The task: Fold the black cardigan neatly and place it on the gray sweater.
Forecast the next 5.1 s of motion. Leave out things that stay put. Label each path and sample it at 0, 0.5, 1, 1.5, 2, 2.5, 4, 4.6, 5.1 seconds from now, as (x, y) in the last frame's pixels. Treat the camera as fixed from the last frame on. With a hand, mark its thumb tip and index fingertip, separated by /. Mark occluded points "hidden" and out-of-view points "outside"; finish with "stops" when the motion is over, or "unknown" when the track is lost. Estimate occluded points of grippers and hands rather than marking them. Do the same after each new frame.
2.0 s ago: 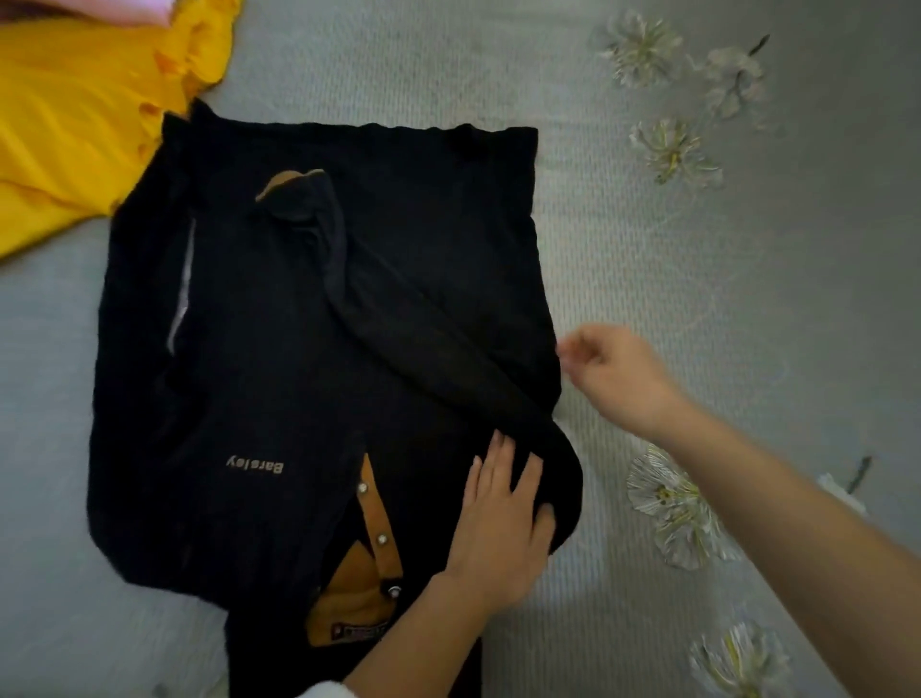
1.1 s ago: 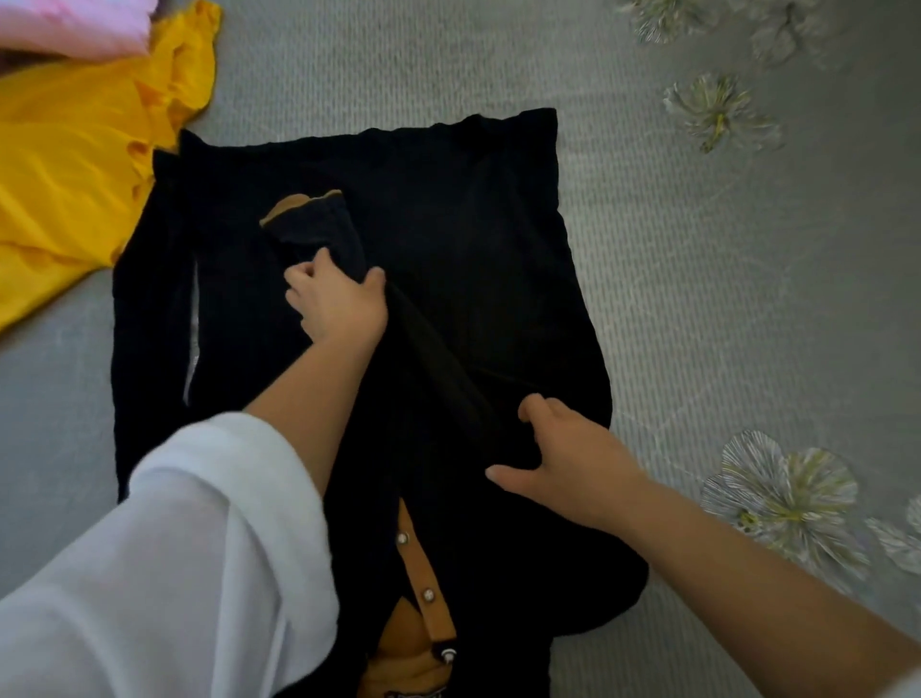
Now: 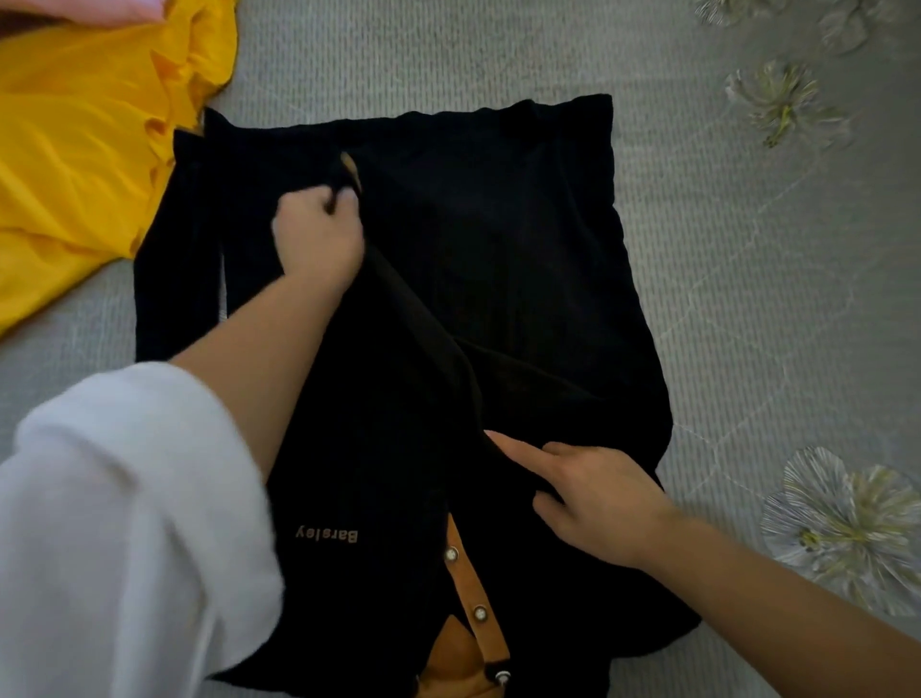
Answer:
black cardigan: (417, 396) (414, 398) (392, 394) (368, 378) (319, 396) (393, 382) (424, 410) (427, 460) (435, 498)
left hand: (344, 187)/(350, 226) (308, 221)/(303, 216) (94, 333)/(66, 304) (54, 358)/(81, 366) outside (289, 535)/(288, 455) (299, 527)/(265, 464) outside/(351, 663) outside
right hand: (522, 484)/(492, 405) (494, 503)/(467, 457) (359, 454)/(356, 381) (301, 450)/(302, 373) (304, 452)/(299, 376) (421, 381)/(412, 347) (432, 381)/(445, 315) outside/(565, 655) (638, 645)/(610, 647)

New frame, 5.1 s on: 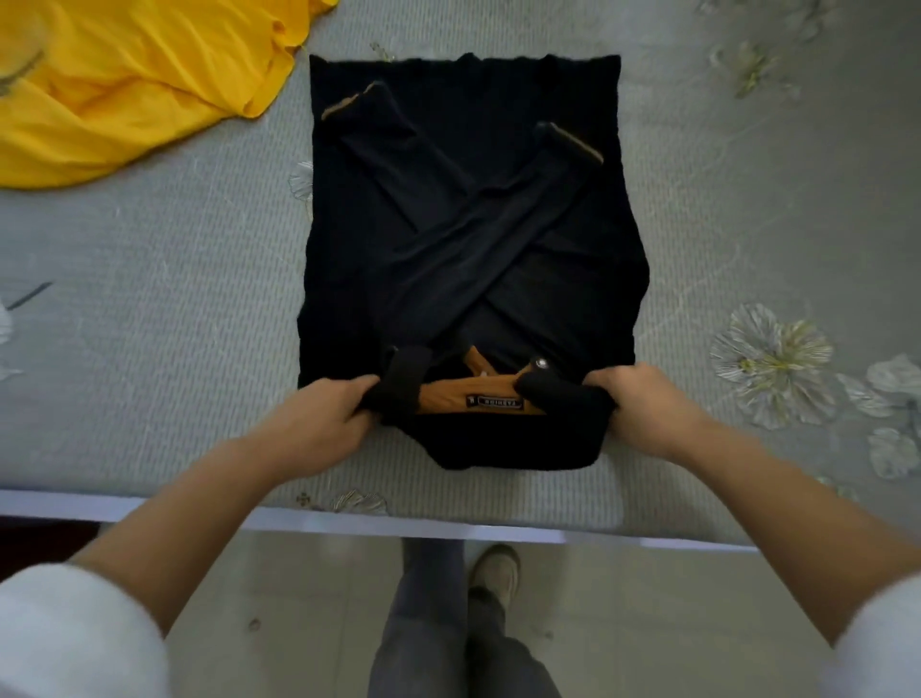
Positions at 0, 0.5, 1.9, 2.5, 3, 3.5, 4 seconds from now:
black cardigan: (472, 266) (481, 301) (465, 234) (472, 256) (463, 264) (386, 223) (359, 260)
left hand: (374, 407)/(388, 412) (339, 406)/(378, 402) (334, 312)/(282, 302) (353, 342)/(298, 313) (628, 383)/(608, 335) (395, 283)/(400, 264) (330, 379)/(347, 369)
right hand: (608, 403)/(587, 409) (632, 372)/(642, 387) (611, 299)/(637, 300) (635, 339)/(634, 333) (606, 200)/(602, 211) (438, 110)/(459, 80) (338, 191)/(333, 149)

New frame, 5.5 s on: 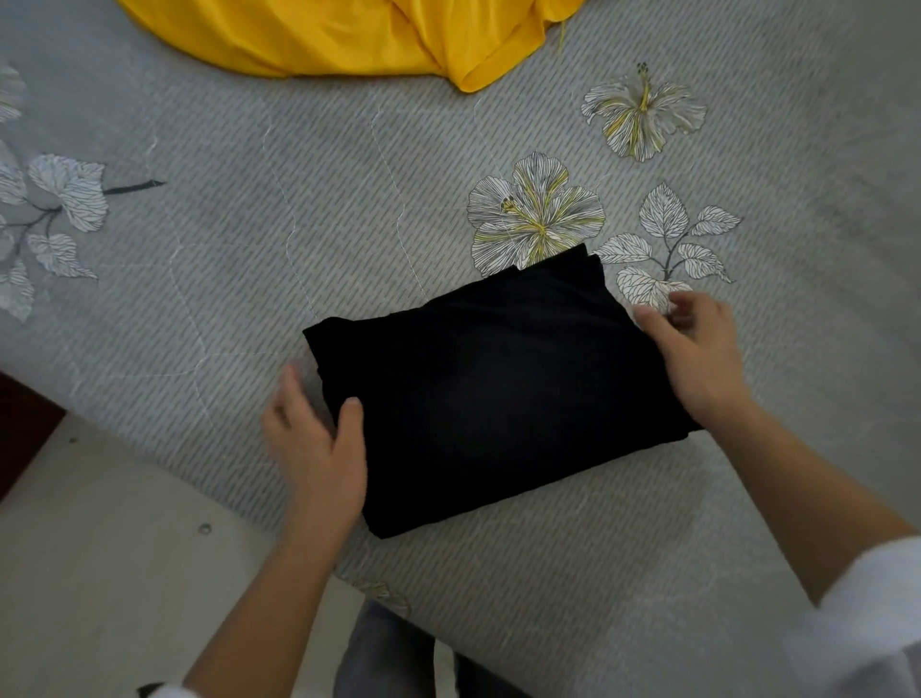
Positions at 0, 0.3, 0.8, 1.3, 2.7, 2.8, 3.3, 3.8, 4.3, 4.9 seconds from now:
black cardigan: (497, 396) (492, 391) (584, 511) outside outside outside outside outside outside outside
left hand: (352, 395)/(290, 358) (377, 412)/(371, 411) (452, 508)/(452, 430) outside outside outside outside outside outside outside
right hand: (635, 307)/(660, 301) (588, 334)/(610, 332) (740, 532)/(744, 509) outside outside outside outside outside outside outside

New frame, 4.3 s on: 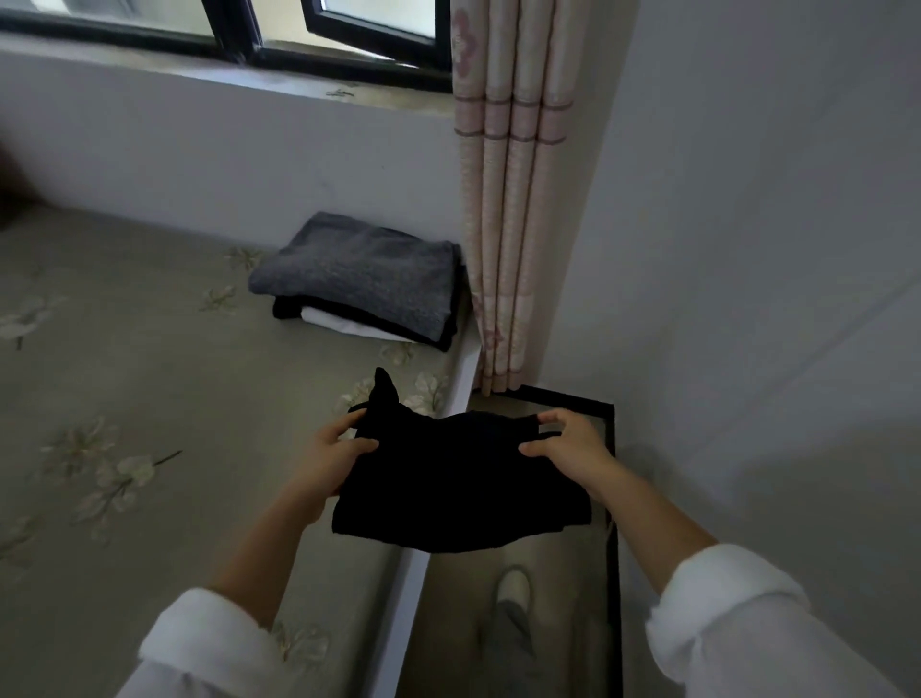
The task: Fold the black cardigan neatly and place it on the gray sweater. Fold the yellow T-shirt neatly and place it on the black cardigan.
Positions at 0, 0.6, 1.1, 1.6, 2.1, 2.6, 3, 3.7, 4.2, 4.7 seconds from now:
black cardigan: (458, 478) (406, 295) (363, 237) (354, 255) (354, 268) (354, 268) (354, 268) hidden hidden hidden
left hand: (373, 442)/(375, 407) (336, 253)/(342, 237) (296, 179)/(301, 171) (334, 250)/(313, 245) (333, 255)/(314, 249) (321, 321)/(285, 316) (216, 546)/(136, 574) unknown
right hand: (517, 448)/(530, 420) (461, 258)/(463, 253) (414, 220)/(420, 221) (370, 260)/(365, 243) (378, 276)/(371, 259) (368, 305)/(359, 296) (271, 470)/(243, 458) unknown

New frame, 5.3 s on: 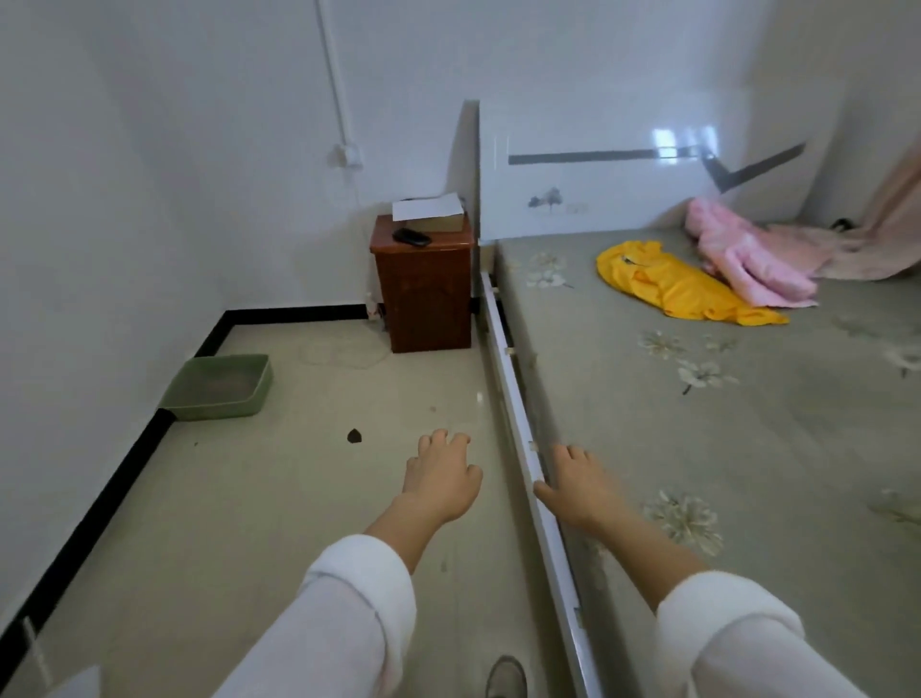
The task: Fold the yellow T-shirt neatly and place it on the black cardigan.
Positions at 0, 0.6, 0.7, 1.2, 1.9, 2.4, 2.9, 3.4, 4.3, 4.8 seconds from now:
yellow T-shirt: (673, 285) (673, 285) (673, 285) (673, 285) (673, 285) (658, 281) (619, 275) (600, 222) (634, 210) (658, 190)
left hand: (471, 463)/(464, 436) (525, 297)/(522, 285) (524, 283)/(522, 274) (549, 252)/(550, 248) (582, 269)/(590, 261) (591, 260)/(597, 265) (571, 249)/(574, 248) (621, 160)/(621, 160) (632, 134)/(636, 130) (647, 106)/(651, 110)
right hand: (535, 479)/(552, 449) (558, 310)/(576, 295) (557, 292)/(577, 279) (585, 264)/(604, 262) (609, 277)/(625, 272) (618, 281)/(616, 284) (600, 281)/(596, 282) (613, 182)/(635, 203) (681, 156)/(671, 159) (677, 94)/(684, 103)

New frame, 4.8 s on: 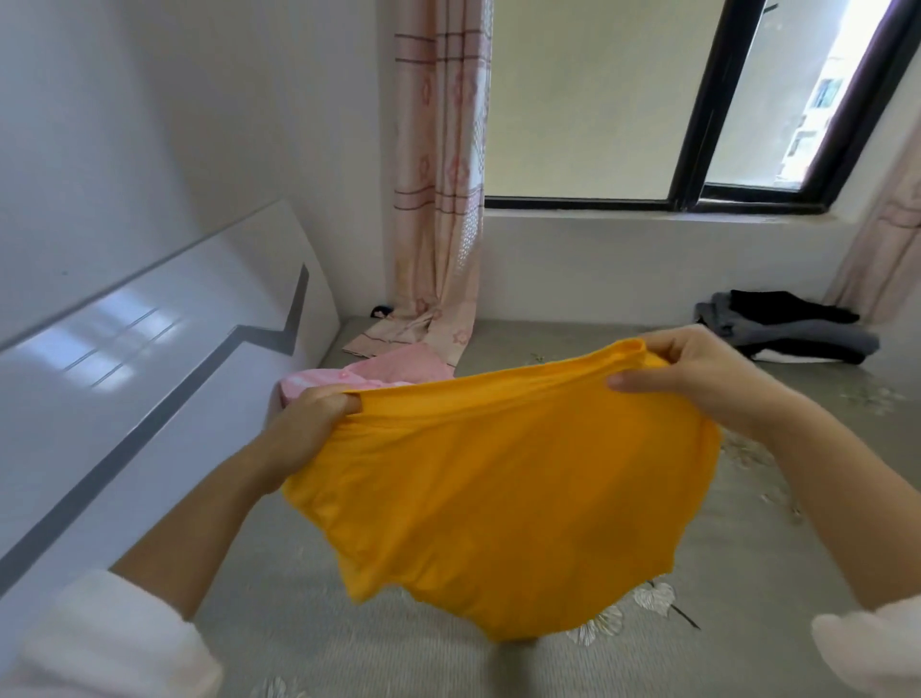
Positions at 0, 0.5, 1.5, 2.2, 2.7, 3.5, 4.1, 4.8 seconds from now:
yellow T-shirt: (511, 489) (543, 542) (476, 491) (486, 392) (488, 559) (485, 625) (487, 641) (506, 642)
left hand: (364, 387)/(366, 385) (391, 423)/(401, 440) (314, 348)/(309, 370) (331, 319)/(327, 311) (369, 641)/(336, 592) outside outside outside/(365, 681)
right hand: (606, 381)/(607, 383) (580, 417)/(554, 407) (654, 389)/(665, 403) (645, 356)/(633, 318) (636, 618)/(625, 582) outside outside outside/(492, 672)

